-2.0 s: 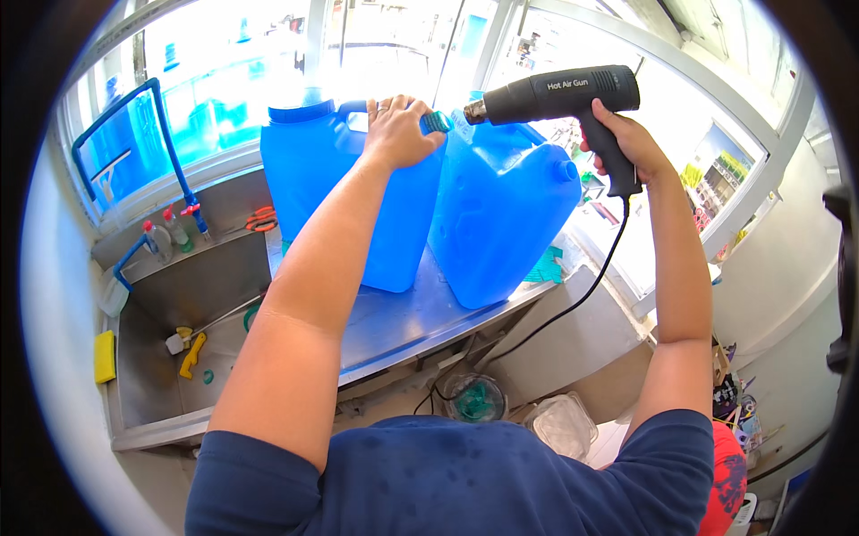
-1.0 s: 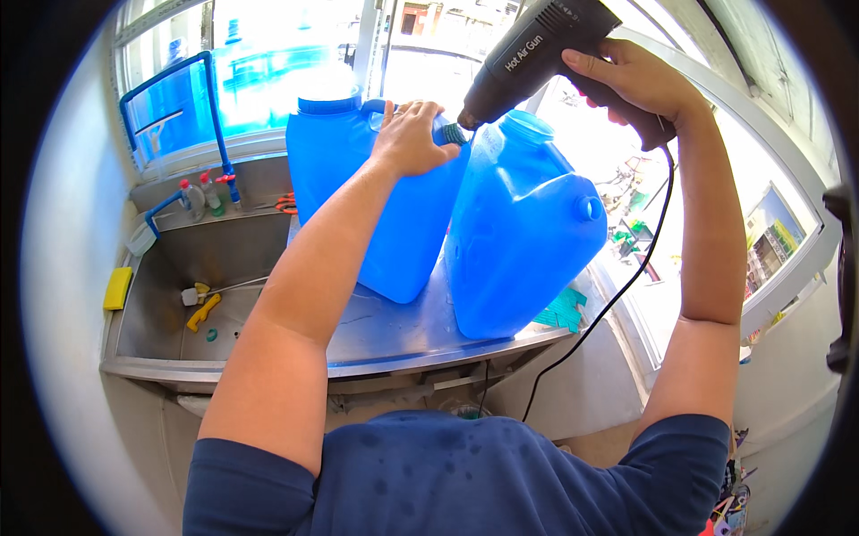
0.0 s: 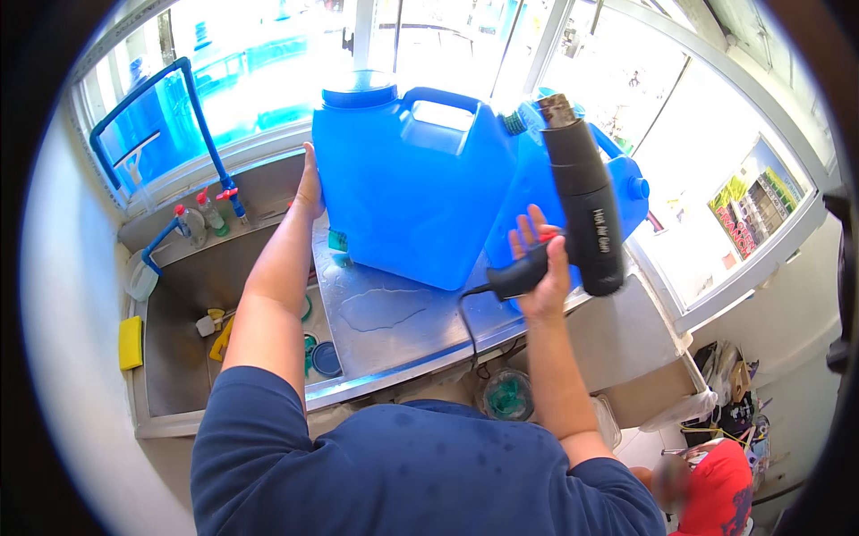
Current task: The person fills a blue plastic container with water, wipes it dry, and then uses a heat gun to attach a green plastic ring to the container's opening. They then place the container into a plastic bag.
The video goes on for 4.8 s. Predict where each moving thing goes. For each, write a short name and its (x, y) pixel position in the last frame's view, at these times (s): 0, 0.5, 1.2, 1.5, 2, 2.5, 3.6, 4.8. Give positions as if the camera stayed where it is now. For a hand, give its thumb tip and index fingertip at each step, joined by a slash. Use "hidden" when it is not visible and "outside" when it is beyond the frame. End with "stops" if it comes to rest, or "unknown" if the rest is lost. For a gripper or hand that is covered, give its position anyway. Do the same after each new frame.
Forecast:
black hot air gun: (584, 208) (545, 176) (413, 319) (395, 308) (290, 286) (484, 353) (589, 408) (603, 418)
left hand: (302, 142)/(342, 148) (303, 210)/(319, 202) (327, 239)/(361, 256) (321, 241)/(362, 257) (277, 246)/(318, 248) (276, 287)/(294, 280) (576, 267)/(578, 252) (598, 218)/(591, 211)
right hand: (559, 237)/(539, 225) (518, 202)/(518, 182) (427, 355)/(426, 335) (409, 342)/(410, 323) (321, 306)/(336, 289) (477, 386)/(486, 361) (583, 424)/(583, 428) (594, 432)/(593, 434)

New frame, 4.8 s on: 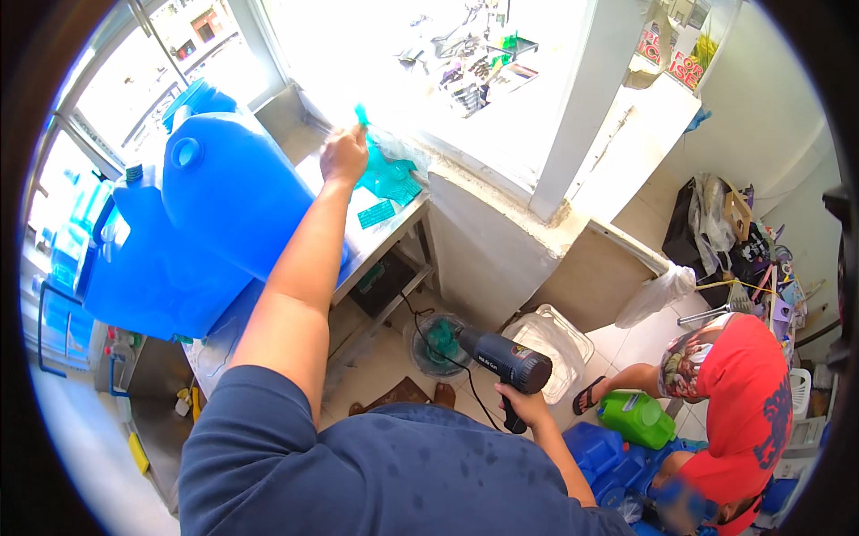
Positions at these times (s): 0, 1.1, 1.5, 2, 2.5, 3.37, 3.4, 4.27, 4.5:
black hot air gun: (507, 362) (505, 361) (498, 356) (507, 330) (357, 321) (181, 309) (167, 298) (100, 227) (69, 240)
green plastic seal ring: (365, 131) (365, 117) (403, 220) (277, 365) (73, 306) (85, 244) (83, 246) (85, 259) (88, 253)
left hand: (365, 131)/(359, 127) (358, 86)/(357, 87) (421, 223)/(427, 221) (270, 350)/(282, 350) (65, 270)/(67, 262) (87, 225)/(98, 211) (85, 226)/(97, 212) (92, 238)/(99, 224) (95, 243)/(96, 222)
right hand: (496, 386)/(501, 384) (493, 385)/(500, 379) (489, 382)/(497, 372) (501, 360)/(509, 355) (376, 370)/(381, 335) (195, 380)/(217, 347) (180, 370)/(203, 338) (112, 281)/(121, 243) (89, 297)/(78, 235)

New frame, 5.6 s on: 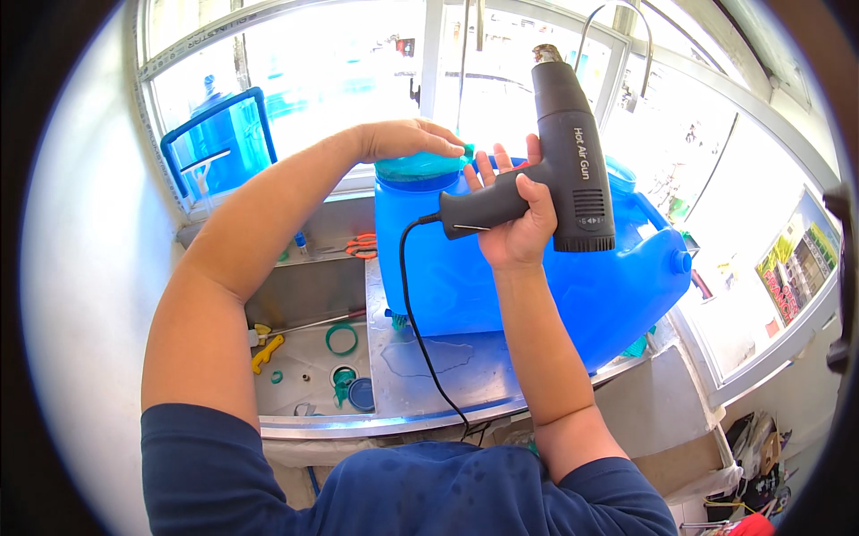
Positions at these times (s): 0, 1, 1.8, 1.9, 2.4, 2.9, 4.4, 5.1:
black hot air gun: (570, 163) (605, 191) (641, 213) (644, 214) (527, 172) (544, 166) (547, 157) (541, 166)
left hand: (460, 153)/(460, 151) (467, 161)/(449, 137) (450, 146)/(422, 88) (423, 131)/(389, 81) (409, 185)/(369, 141) (381, 161)/(370, 131) (414, 194)/(379, 152) (407, 185)/(366, 146)
right hand: (521, 179)/(528, 137) (549, 218)/(561, 163) (586, 246)/(601, 185) (588, 246)/(603, 187) (484, 194)/(483, 153) (506, 191)/(497, 148) (516, 178)/(503, 140) (503, 194)/(498, 149)

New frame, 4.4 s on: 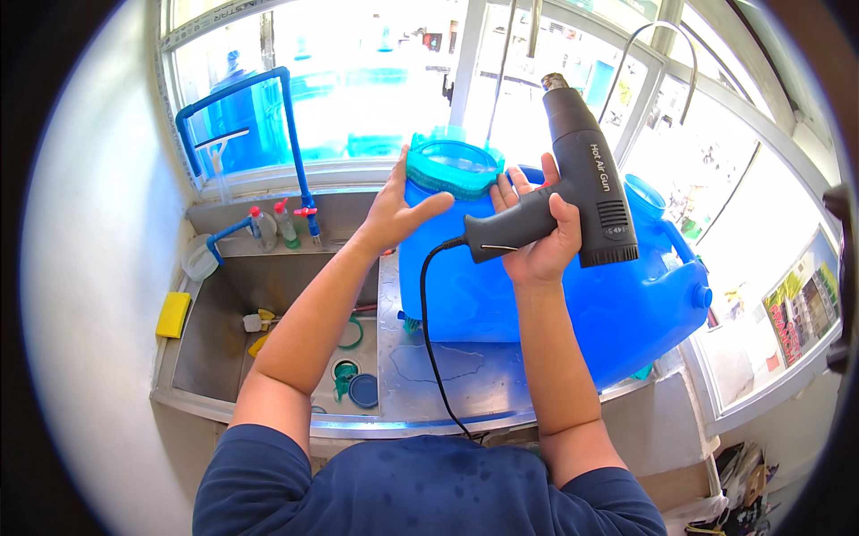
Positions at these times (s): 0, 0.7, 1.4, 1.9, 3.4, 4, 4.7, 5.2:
black hot air gun: (588, 177) (582, 185) (584, 182) (598, 172) (639, 173) (617, 96) (540, 42) (555, 61)
left hand: (445, 197)/(409, 148) (437, 187)/(395, 141) (455, 200)/(400, 141) (449, 197)/(414, 135) (449, 196)/(400, 129) (457, 197)/(398, 130) (463, 196)/(400, 128) (465, 195)/(399, 128)
right hand: (557, 195)/(543, 152) (543, 211)/(538, 161) (551, 203)/(540, 157) (567, 191)/(551, 148) (633, 212)/(614, 212) (633, 120)/(641, 145) (545, 31)/(597, 65) (568, 49)/(620, 87)

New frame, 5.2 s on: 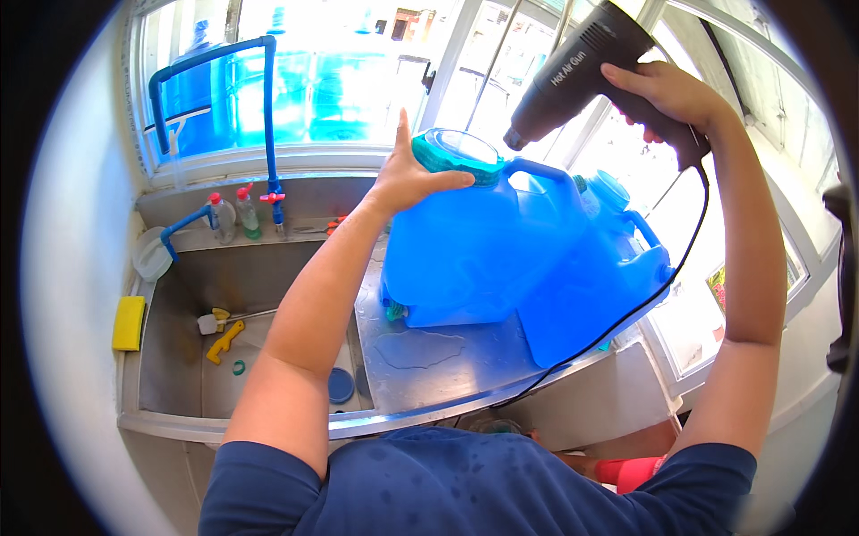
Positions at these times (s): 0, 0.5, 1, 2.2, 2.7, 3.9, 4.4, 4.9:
black hot air gun: (580, 75) (556, 60) (458, 35) (463, 53) (513, 45) (564, 95) (645, 398) (499, 416)
left hand: (471, 182)/(397, 111) (469, 181)/(386, 110) (474, 184)/(387, 136) (473, 184)/(387, 140) (470, 186)/(410, 141) (425, 198)/(368, 154) (436, 431)/(450, 389) (461, 427)/(489, 394)
right hand: (600, 70)/(626, 104) (587, 60)/(617, 88) (472, 22)/(524, 35) (495, 65)/(544, 58) (523, 47)/(558, 54) (588, 89)/(586, 115) (647, 444)/(640, 411) (492, 436)/(509, 417)

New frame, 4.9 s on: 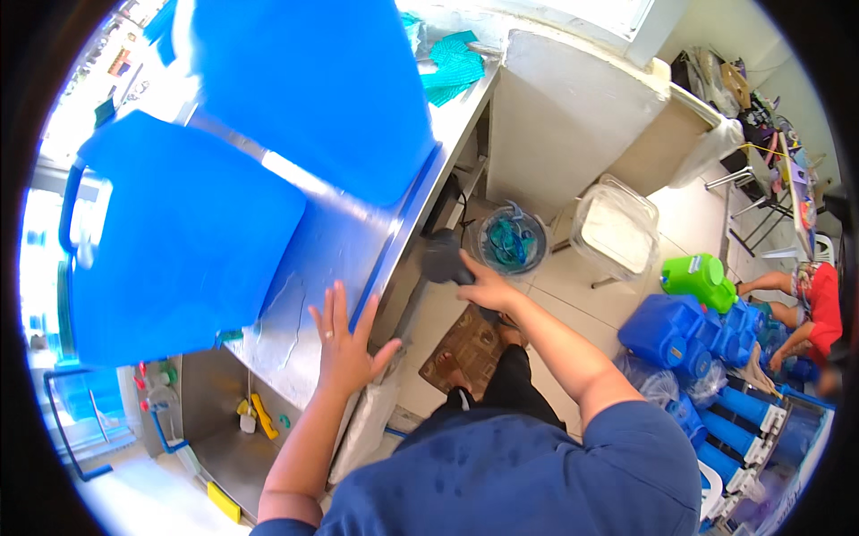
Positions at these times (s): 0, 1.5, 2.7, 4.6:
blue plastic water container with tap: (174, 248) (174, 248) (174, 248) (241, 248)
green plastic seal ring: (64, 306) (64, 306) (64, 306) (82, 216)
left hand: (393, 345)/(373, 297) (406, 331)/(376, 295) (210, 339)/(179, 384) (226, 322)/(248, 275)
right hand: (456, 292)/(462, 245) (582, 315)/(585, 302) (153, 283)/(128, 269) (111, 348)/(134, 304)

